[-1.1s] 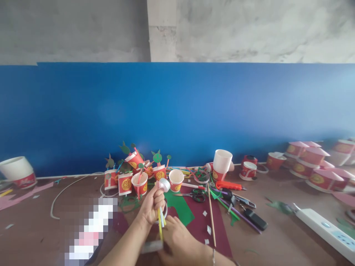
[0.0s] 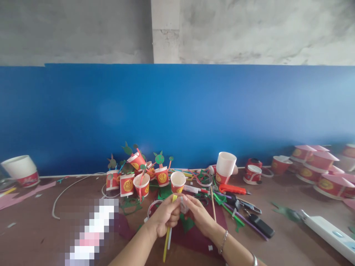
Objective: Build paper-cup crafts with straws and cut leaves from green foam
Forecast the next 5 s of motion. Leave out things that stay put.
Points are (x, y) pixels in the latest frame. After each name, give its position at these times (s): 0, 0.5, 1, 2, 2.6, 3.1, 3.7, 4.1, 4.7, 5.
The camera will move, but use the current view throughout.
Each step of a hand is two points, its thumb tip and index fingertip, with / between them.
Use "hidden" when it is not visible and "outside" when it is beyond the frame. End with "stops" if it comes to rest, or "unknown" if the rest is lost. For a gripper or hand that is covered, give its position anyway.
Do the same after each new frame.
left hand: (180, 195)/(182, 197) (179, 196)/(180, 196) (180, 197)/(180, 198) (186, 201)/(183, 202) (179, 199)/(179, 198) (186, 201)/(183, 202) (182, 199)/(178, 209) (181, 200)/(176, 210) (181, 198)/(180, 206) (180, 198)/(181, 206)
right hand: (183, 197)/(180, 204) (184, 199)/(184, 205) (185, 203)/(186, 207) (185, 203)/(187, 211) (189, 204)/(184, 206) (186, 198)/(187, 201) (186, 199)/(181, 196) (185, 201)/(180, 197) (185, 198)/(181, 193) (185, 198)/(182, 193)

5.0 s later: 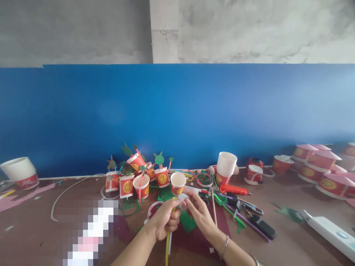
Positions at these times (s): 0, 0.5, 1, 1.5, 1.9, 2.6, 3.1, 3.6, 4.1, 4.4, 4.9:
left hand: (180, 199)/(181, 208) (180, 199)/(180, 210) (180, 201)/(180, 210) (182, 206)/(179, 208) (183, 202)/(184, 206) (181, 203)/(184, 207) (180, 203)/(180, 211) (183, 204)/(181, 211) stops
right hand: (185, 200)/(182, 194) (185, 202)/(180, 195) (186, 202)/(181, 196) (188, 198)/(183, 197) (180, 210)/(181, 194) (181, 210)/(181, 195) (186, 218)/(179, 197) (189, 206)/(181, 199) stops

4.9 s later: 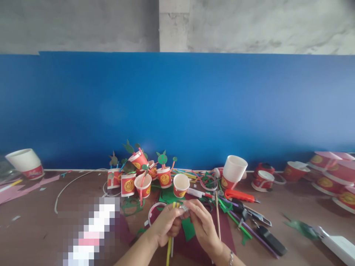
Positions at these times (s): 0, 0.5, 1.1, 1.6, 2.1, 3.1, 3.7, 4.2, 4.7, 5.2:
bunch of yellow and white straws: (171, 237) (170, 237) (171, 238) (171, 238) (170, 233) (169, 226) (170, 225) (174, 227) (177, 229) (173, 229)
small roll of clear tape: (185, 211) (184, 211) (184, 210) (183, 210) (186, 203) (189, 206) (193, 196) (186, 191) stops
left hand: (186, 209)/(182, 215) (184, 208)/(180, 215) (183, 208)/(180, 216) (182, 204)/(179, 216) (184, 205)/(180, 208) (185, 202)/(181, 207) (180, 202)/(180, 200) (182, 203)/(184, 209) (182, 202)/(185, 209) (182, 201)/(181, 207)
right hand: (190, 213)/(183, 203) (191, 214)/(183, 207) (190, 214)/(184, 205) (190, 213)/(183, 203) (191, 201)/(187, 206) (188, 212)/(186, 201) (194, 196)/(189, 197) (182, 196)/(180, 184) (180, 199)/(177, 185) (183, 199)/(177, 183)

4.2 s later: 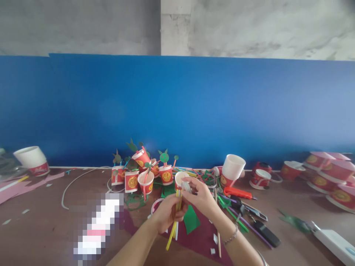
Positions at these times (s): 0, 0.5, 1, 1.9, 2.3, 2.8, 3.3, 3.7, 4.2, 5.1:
bunch of yellow and white straws: (175, 219) (179, 221) (175, 221) (173, 223) (176, 220) (174, 216) (172, 214) stops
small roll of clear tape: (187, 187) (185, 187) (185, 186) (184, 188) (186, 185) (187, 183) (193, 186) (193, 189) (192, 191) (189, 195)
right hand: (183, 192)/(181, 181) (181, 194)/(178, 181) (184, 194)/(179, 179) (182, 195)/(179, 183) (182, 191)/(181, 181) (183, 186)/(182, 178) (187, 183)/(184, 190) (185, 186)/(183, 195) (185, 188)/(185, 196) (181, 191)/(183, 199)

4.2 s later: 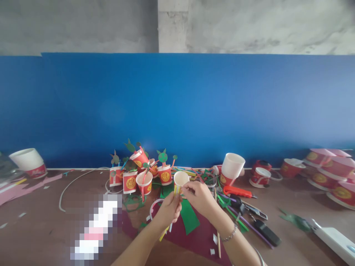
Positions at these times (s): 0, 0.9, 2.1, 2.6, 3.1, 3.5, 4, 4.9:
bunch of yellow and white straws: (171, 214) (172, 212) (173, 211) (175, 217) (174, 211) (173, 207) (172, 207) (171, 211)
small roll of clear tape: (191, 191) (188, 195) (190, 193) (191, 198) (193, 201) (193, 205) (195, 202) (193, 200)
left hand: (181, 191)/(180, 200) (178, 198)/(181, 202) (178, 190)/(179, 204) (184, 196)/(184, 213) (184, 193)/(181, 202) (181, 190)/(181, 199) stops
right hand: (184, 188)/(184, 196) (180, 191)/(183, 200) (187, 197)/(182, 193) (192, 205)/(183, 199) (196, 210)/(187, 203) (194, 213)/(187, 209) (196, 209)/(191, 206) (194, 207)/(188, 203)

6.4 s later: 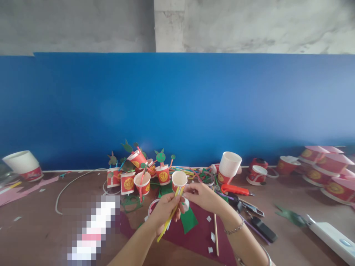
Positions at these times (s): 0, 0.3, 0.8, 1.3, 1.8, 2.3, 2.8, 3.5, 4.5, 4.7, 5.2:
bunch of yellow and white straws: (170, 215) (170, 217) (170, 218) (170, 223) (172, 223) (171, 219) (173, 222) (174, 224) (170, 221) (172, 214) (169, 214)
small roll of clear tape: (185, 205) (186, 203) (184, 202) (188, 207) (192, 216) (188, 212) (192, 218) (195, 204) (178, 204) (177, 200) (176, 198)
left hand: (182, 194)/(183, 201) (183, 195)/(185, 202) (183, 196)/(185, 205) (187, 203)/(192, 214) (190, 207)/(191, 218) (186, 202)/(187, 214) (185, 201)/(187, 212) (189, 215)/(189, 231) (188, 206)/(186, 217) (186, 203)/(179, 211) (180, 200)/(176, 205)
right hand: (185, 194)/(183, 197) (182, 191)/(181, 195) (183, 192)/(177, 186) (185, 195)/(182, 201) (182, 190)/(178, 194) (191, 200)/(183, 200) (200, 214)/(185, 211) (192, 202)/(186, 199) (185, 201)/(172, 201) (185, 200)/(170, 191) (177, 202)/(167, 188)

